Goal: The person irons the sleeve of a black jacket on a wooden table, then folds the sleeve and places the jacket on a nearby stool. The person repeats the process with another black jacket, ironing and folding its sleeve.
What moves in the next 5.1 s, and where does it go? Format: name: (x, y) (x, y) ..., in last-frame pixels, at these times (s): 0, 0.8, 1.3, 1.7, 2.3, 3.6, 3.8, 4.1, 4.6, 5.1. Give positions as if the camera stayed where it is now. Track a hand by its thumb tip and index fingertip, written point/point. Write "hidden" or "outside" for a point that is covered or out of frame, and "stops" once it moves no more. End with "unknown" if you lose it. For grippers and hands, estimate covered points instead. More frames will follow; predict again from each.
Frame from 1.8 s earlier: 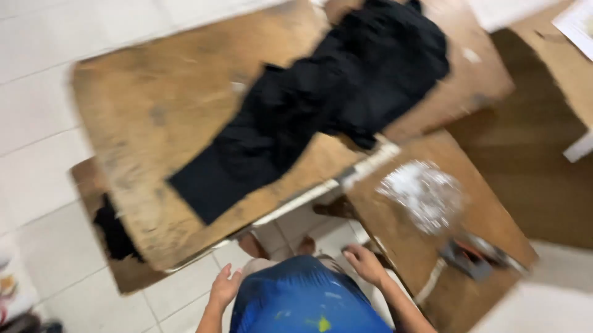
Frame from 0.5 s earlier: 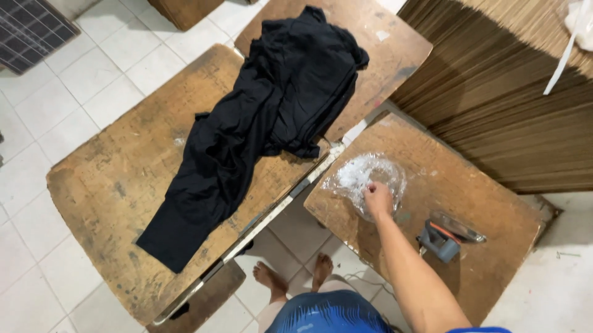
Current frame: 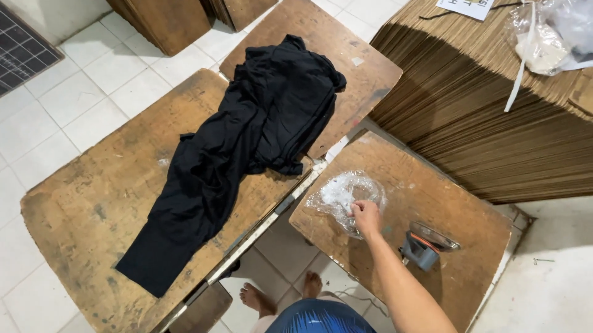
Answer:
small white printed label: hidden (300, 232) (181, 288) (129, 295) (143, 263) (129, 261) stops
right hand: (352, 206)/(351, 205) (319, 230)/(312, 226) (184, 279)/(184, 266) (143, 295)/(149, 296) (144, 257)/(150, 252) (144, 266)/(129, 256) (145, 266)/(130, 256) (145, 266)/(132, 255) (142, 265)/(129, 255) (152, 266)/(139, 261)

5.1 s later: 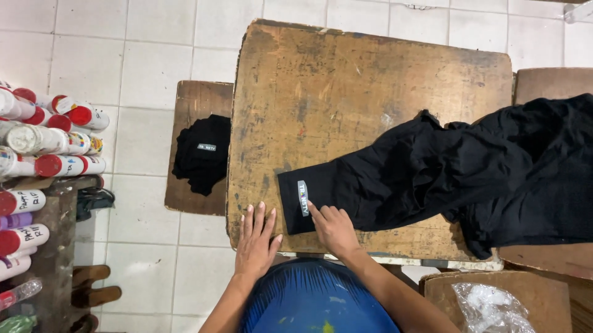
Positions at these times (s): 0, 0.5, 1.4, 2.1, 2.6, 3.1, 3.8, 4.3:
left hand: (280, 235)/(274, 209) (298, 232)/(293, 204) (308, 224)/(299, 193) (309, 224)/(298, 192) (309, 224)/(298, 192) (310, 224)/(298, 192) (277, 232)/(257, 208) (279, 241)/(261, 216)

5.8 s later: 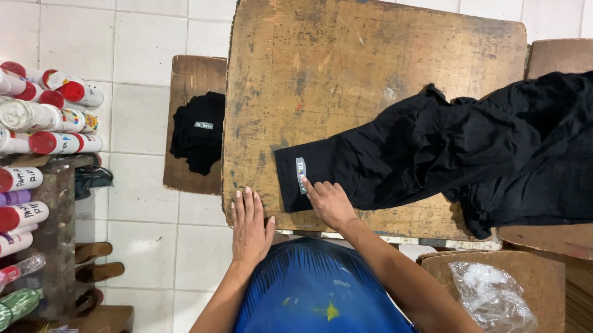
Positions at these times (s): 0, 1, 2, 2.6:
left hand: (273, 219)/(257, 194) (274, 219)/(257, 194) (272, 219)/(257, 194) (291, 201)/(299, 182)

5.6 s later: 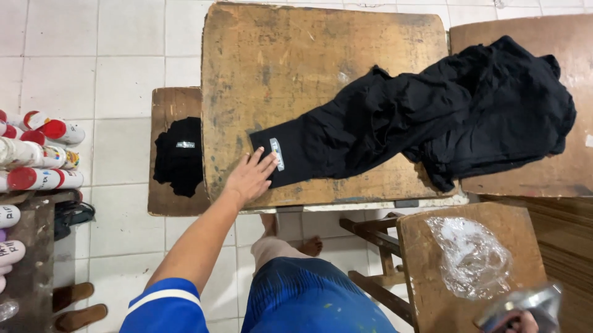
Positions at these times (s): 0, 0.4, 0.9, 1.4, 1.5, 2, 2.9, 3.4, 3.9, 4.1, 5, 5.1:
electric clothes iron: (519, 308) (341, 185) (304, 168) (305, 160) (305, 160) (307, 158) (312, 160) (312, 164) (311, 164) (311, 165) (296, 152) (295, 152)
left hand: (269, 183)/(276, 162) (269, 183)/(275, 162) (266, 180)/(273, 157) (265, 180)/(270, 150) (265, 177)/(267, 144) (265, 166)/(274, 144) (264, 161)/(274, 144) (264, 160)/(274, 143) (265, 158)/(274, 141) (265, 159)/(273, 143) (250, 151)/(249, 132) (248, 151)/(248, 133)
right hand: (507, 294)/(499, 314) (337, 186)/(353, 195) (295, 165)/(315, 171) (293, 159)/(313, 166) (294, 159)/(312, 166) (296, 161)/(314, 165) (298, 171)/(314, 170) (299, 175)/(315, 174) (299, 176)/(315, 172) (301, 176)/(316, 172) (288, 153)/(308, 159) (287, 152)/(306, 158)

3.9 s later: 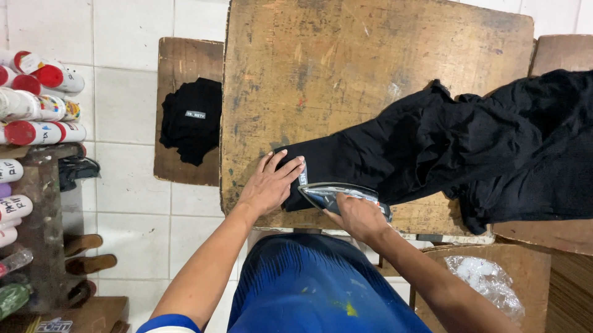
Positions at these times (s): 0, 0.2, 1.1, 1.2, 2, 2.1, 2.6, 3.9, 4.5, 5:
electric clothes iron: (341, 201) (341, 201) (327, 188) (327, 188) (327, 180) (326, 179) (327, 181) (334, 189) (337, 201) (337, 202)
left hand: (290, 184)/(303, 166) (290, 185)/(301, 168) (274, 174)/(276, 152) stops
right hand: (326, 213)/(344, 208) (328, 215)/(344, 209) (320, 191)/(339, 196) (319, 190)/(337, 195) (313, 186)/(333, 190) (313, 186)/(333, 189) (314, 189)/(333, 192) (319, 197)/(339, 198) (321, 212)/(341, 210) (323, 215)/(341, 213)

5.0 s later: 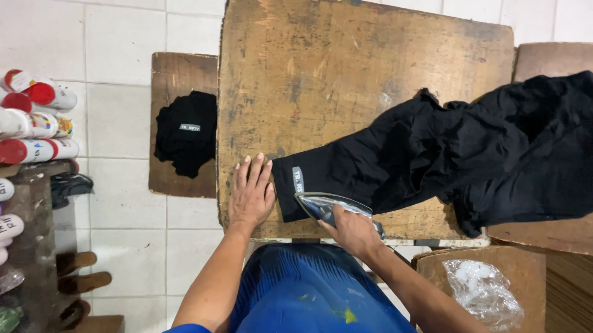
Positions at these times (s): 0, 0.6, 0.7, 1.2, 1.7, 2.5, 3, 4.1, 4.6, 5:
electric clothes iron: (334, 211) (339, 216) (342, 216) (348, 249) (300, 214) (320, 291) outside outside outside outside
left hand: (271, 185)/(271, 160) (271, 185)/(271, 161) (272, 185)/(272, 161) (270, 194)/(267, 169) (267, 207)/(265, 181) (261, 217)/(258, 192) (284, 287)/(273, 268) (304, 307)/(300, 304) (315, 248)/(303, 224) (297, 234)/(286, 208)
right hand: (320, 224)/(338, 222) (323, 231)/(340, 224) (321, 228)/(339, 222) (339, 236)/(354, 234) (307, 201)/(325, 205) (325, 251)/(341, 236) outside outside outside unknown

